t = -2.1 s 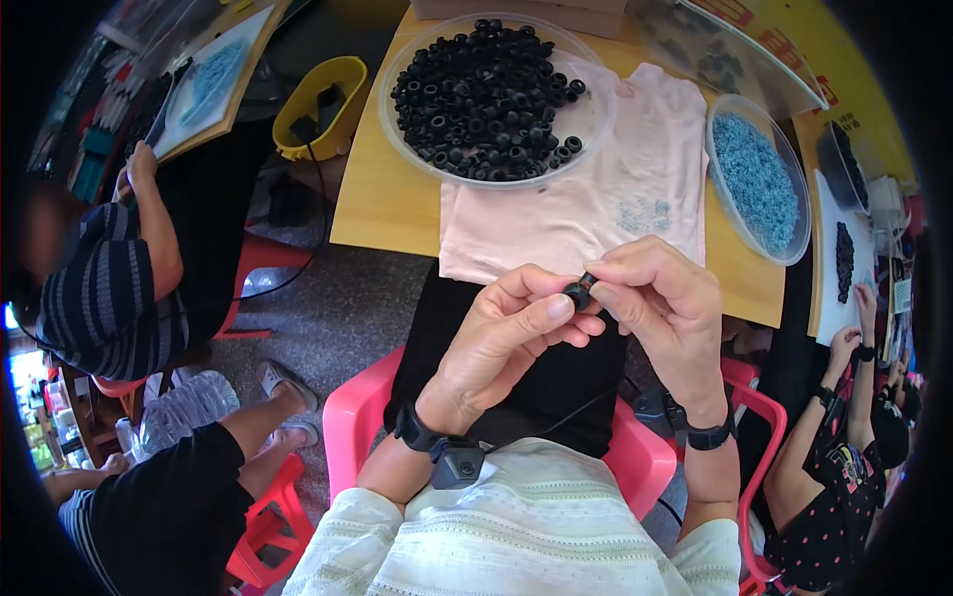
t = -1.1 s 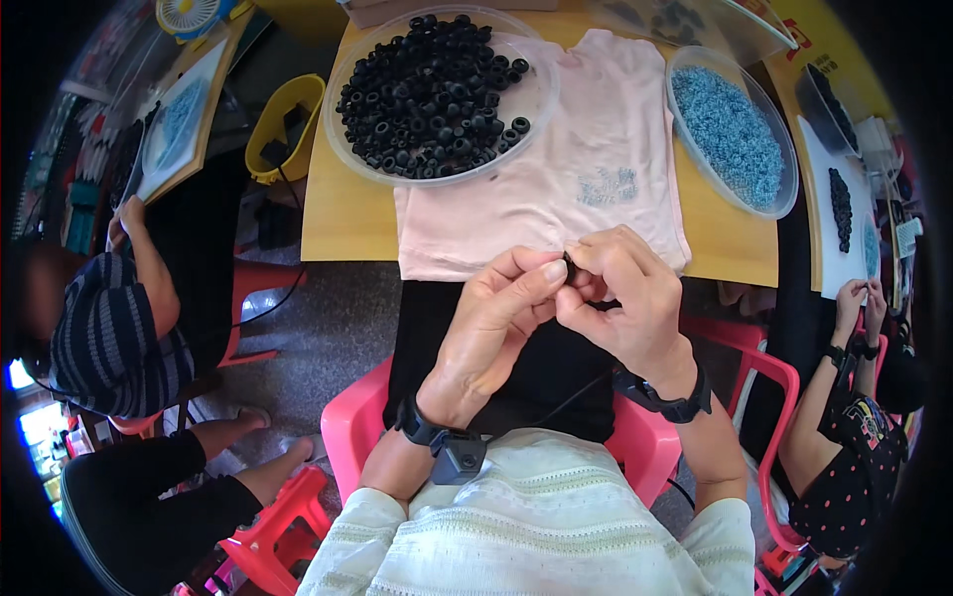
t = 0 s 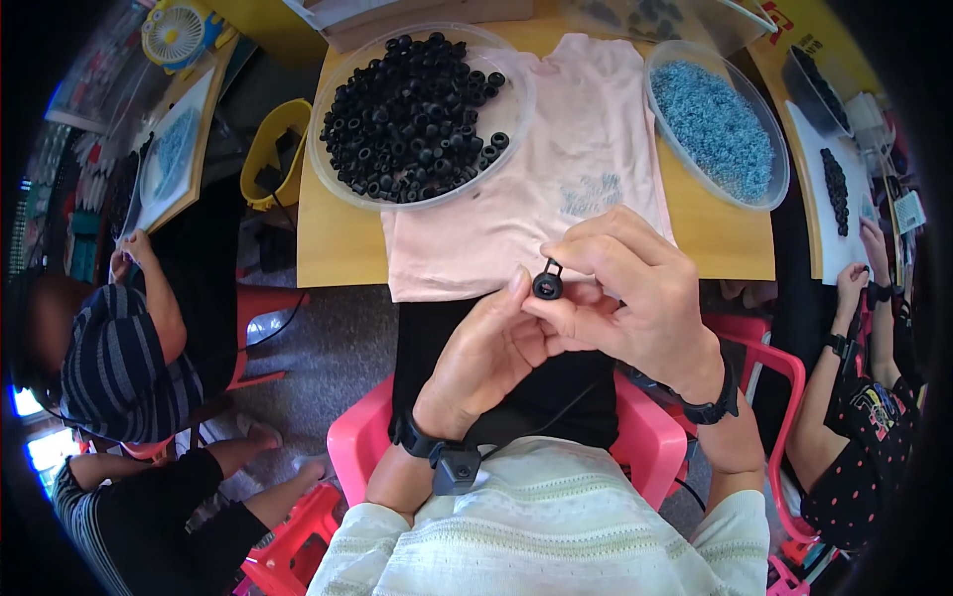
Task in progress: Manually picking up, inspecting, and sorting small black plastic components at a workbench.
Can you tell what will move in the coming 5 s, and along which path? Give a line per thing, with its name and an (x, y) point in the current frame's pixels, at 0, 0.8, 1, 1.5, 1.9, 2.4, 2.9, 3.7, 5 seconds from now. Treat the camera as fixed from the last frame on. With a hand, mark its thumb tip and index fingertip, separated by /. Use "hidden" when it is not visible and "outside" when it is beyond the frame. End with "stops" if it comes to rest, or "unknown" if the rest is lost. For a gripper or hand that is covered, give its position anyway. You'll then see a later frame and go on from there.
black round cord-lock housing: (548, 286) (554, 357) (549, 347) (545, 271) (535, 265) (535, 265) (547, 288) (550, 339) (547, 336)
small black cord-lock plunger: (552, 267) (557, 341) (551, 328) (550, 258) (540, 252) (538, 248) (560, 272) (573, 335) (570, 330)
left hand: (506, 266)/(577, 285) (518, 324)/(571, 359) (507, 310)/(567, 352) (525, 278)/(539, 253) (522, 272)/(528, 249) (516, 264)/(525, 244) (533, 295)/(543, 264) (542, 357)/(544, 316) (537, 347)/(535, 306)
right hand: (548, 301)/(568, 261) (552, 369)/(569, 334) (545, 358)/(567, 322) (544, 289)/(558, 255) (537, 286)/(544, 253) (538, 282)/(545, 228) (570, 282)/(567, 259) (582, 347)/(586, 319) (584, 335)/(583, 312)

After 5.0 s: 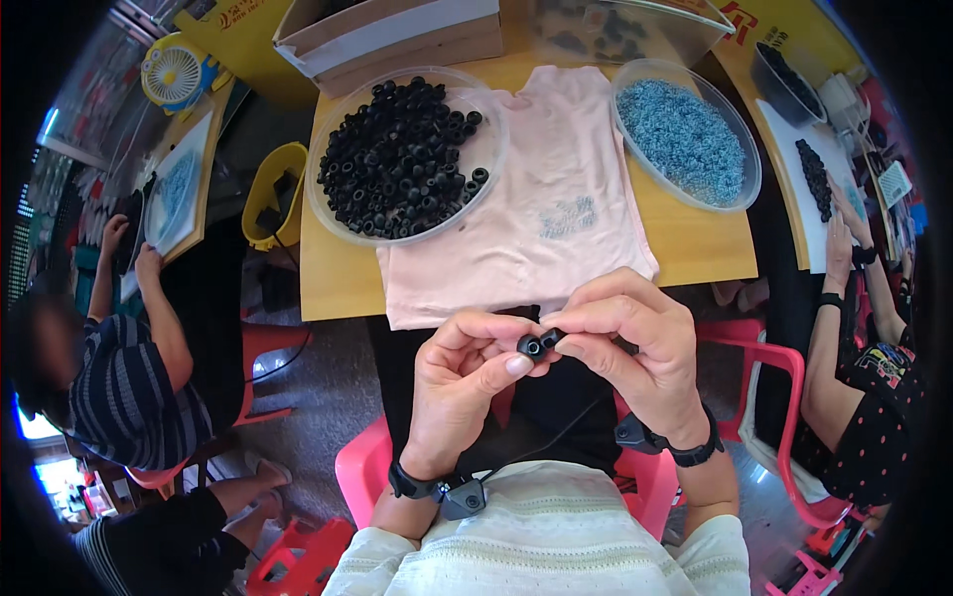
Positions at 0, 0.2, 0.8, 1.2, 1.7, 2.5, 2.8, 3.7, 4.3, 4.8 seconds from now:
black round cord-lock housing: (532, 347) (530, 345) (543, 331) (560, 341) (598, 324) (534, 316) (507, 287) (476, 304) (467, 283) (481, 274)
small black cord-lock plunger: (551, 338) (547, 332) (572, 319) (578, 330) (646, 298) (498, 234) stops
left hand: (523, 357)/(518, 321) (522, 358)/(516, 324) (532, 342)/(530, 310) (551, 353)/(547, 320) (592, 329)/(594, 302) (523, 332)/(539, 296) (499, 301)/(507, 270) (468, 311)/(476, 292) (465, 290)/(473, 271) (472, 280)/(481, 261)
right hand: (565, 342)/(560, 320) (560, 338)/(556, 313) (585, 323)/(581, 301) (591, 335)/(587, 315) (655, 304)/(655, 288) (516, 241)/(511, 223) (519, 244)/(512, 217) (468, 160)/(471, 156) (462, 171)/(464, 161) (500, 187)/(493, 164)

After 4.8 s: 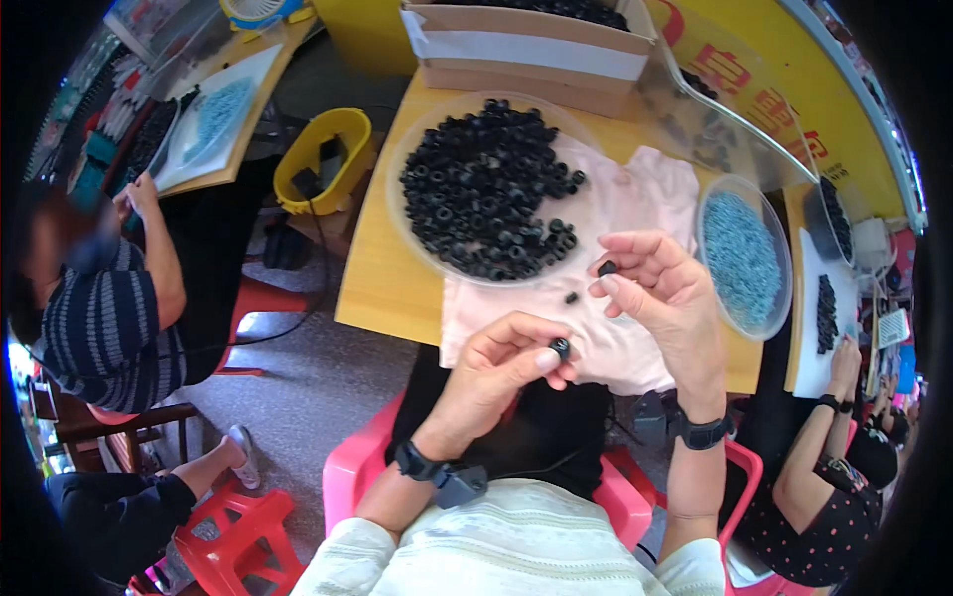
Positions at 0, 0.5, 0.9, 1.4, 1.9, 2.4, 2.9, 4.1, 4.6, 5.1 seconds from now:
black round cord-lock housing: (560, 349) (587, 372) (591, 366) (583, 360) (586, 364) (599, 361) stops
small black cord-lock plunger: (606, 270) (621, 361) (612, 361) (599, 352) (591, 352) (603, 348) (613, 351) stops
left hand: (550, 352)/(561, 335) (581, 377)/(586, 350) (584, 375)/(592, 344) (574, 366)/(586, 344) (571, 360)/(588, 352) (587, 355)/(598, 350) (581, 360)/(592, 350) (586, 358)/(594, 351) (587, 366)/(594, 354) (587, 367)/(595, 353)
right hand: (611, 280)/(607, 251) (632, 367)/(624, 346) (623, 369)/(622, 350) (605, 363)/(612, 347) (590, 380)/(605, 350) (597, 373)/(615, 341) (621, 358)/(619, 342) (616, 367)/(621, 347) (630, 358)/(627, 347) (622, 362)/(623, 348)

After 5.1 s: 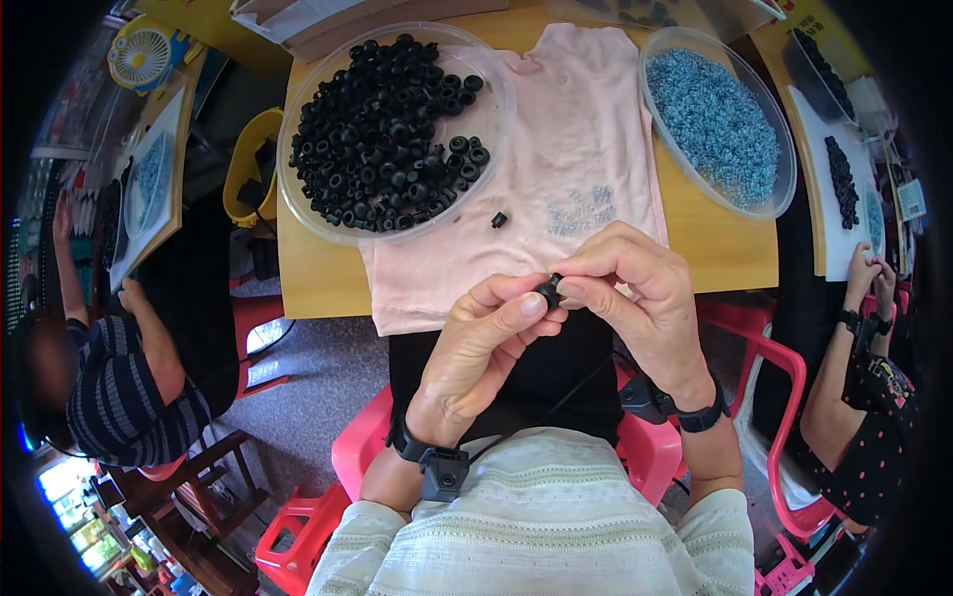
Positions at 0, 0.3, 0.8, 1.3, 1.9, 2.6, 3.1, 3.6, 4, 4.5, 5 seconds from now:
black round cord-lock housing: (546, 297) (549, 299) (557, 297) (554, 285) (564, 297) (561, 342) (558, 321) (552, 334) (554, 330) stops
small black cord-lock plunger: (554, 280) (553, 282) (559, 282) (555, 270) (570, 277) (565, 328) (564, 306) (556, 318) stops
left hand: (530, 301)/(538, 281) (529, 300)/(537, 285) (537, 292)/(546, 285) (537, 287)/(540, 283) (522, 275)/(577, 286) (538, 328)/(581, 340) (530, 307)/(561, 300) (530, 302)/(578, 323) (540, 303)/(572, 314) (531, 300)/(565, 314) (535, 311)/(575, 322)
right hand: (569, 286)/(564, 269) (563, 296)/(563, 274) (560, 312)/(566, 275) (562, 304)/(565, 260) (572, 307)/(577, 263) (567, 348)/(574, 316) (569, 334)/(582, 302) (563, 342)/(568, 308) (564, 342)/(567, 303) (571, 329)/(575, 299) (567, 338)/(574, 306)

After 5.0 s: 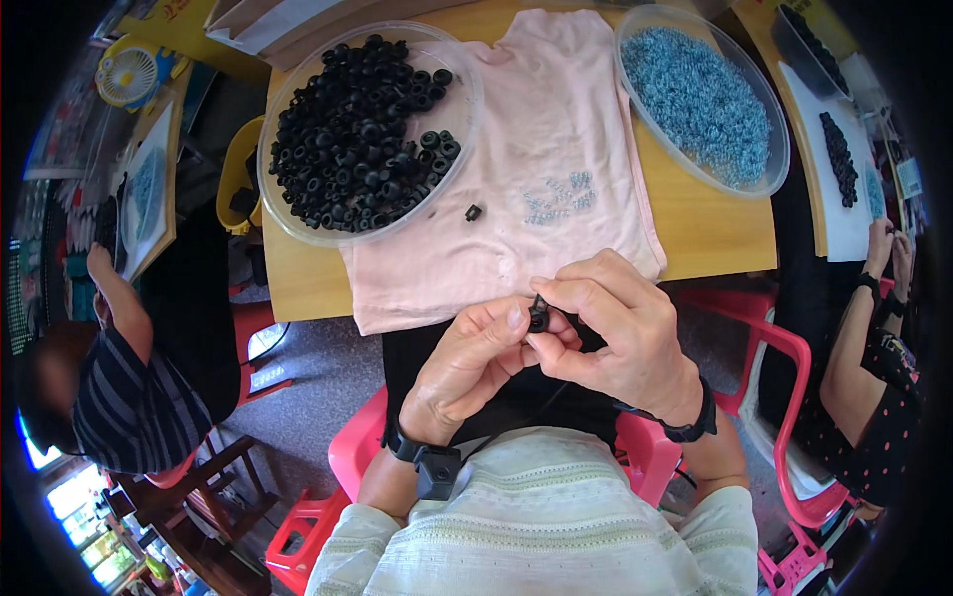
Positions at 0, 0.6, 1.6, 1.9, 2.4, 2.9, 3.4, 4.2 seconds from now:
black round cord-lock housing: (538, 320) (525, 298) hidden hidden hidden hidden hidden hidden
small black cord-lock plunger: (538, 304) (525, 284) hidden hidden hidden hidden hidden hidden
black round cord-lock housing: hidden hidden hidden hidden (439, 139) (459, 266) (308, 291) (431, 292)
left hand: (512, 303)/(557, 313) (501, 275)/(551, 291) (400, 241)/(435, 237) (393, 242)/(430, 238) (410, 273)/(448, 268) (451, 277)/(460, 244) (289, 300)/(302, 276) (415, 300)/(430, 270)
right hand: (548, 329)/(550, 295) (536, 311)/(545, 285) outside (490, 101)/(493, 89) (456, 140)/(452, 129) (485, 278)/(472, 260) (554, 208)/(557, 193) (553, 223)/(559, 214)

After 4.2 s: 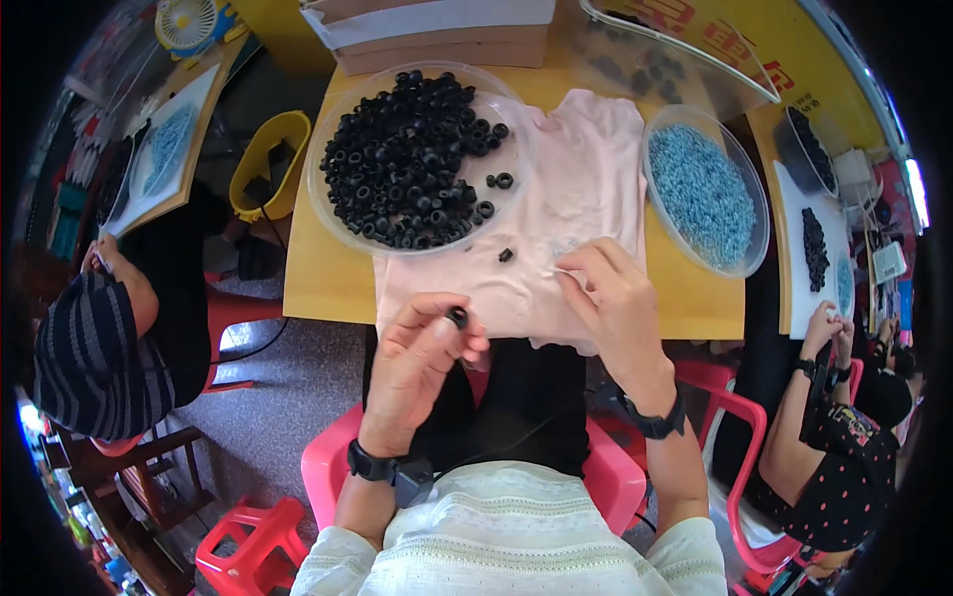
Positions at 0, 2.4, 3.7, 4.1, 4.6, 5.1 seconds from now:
small black cord-lock plunger: (506, 255) (532, 302) (531, 332) (532, 336) (535, 347) (549, 340)
black round cord-lock housing: (457, 317) (504, 311) (524, 346) (528, 351) (532, 360) (546, 350)
left hand: (444, 321)/(458, 298) (495, 321)/(502, 296) (506, 348)/(513, 343) (510, 350)/(522, 348) (516, 353)/(521, 362) (520, 338)/(533, 347)
right hand: (567, 277)/(574, 270) (546, 314)/(549, 293) (538, 348)/(537, 321) (533, 363)/(536, 331) (535, 368)/(542, 347) (543, 364)/(551, 336)

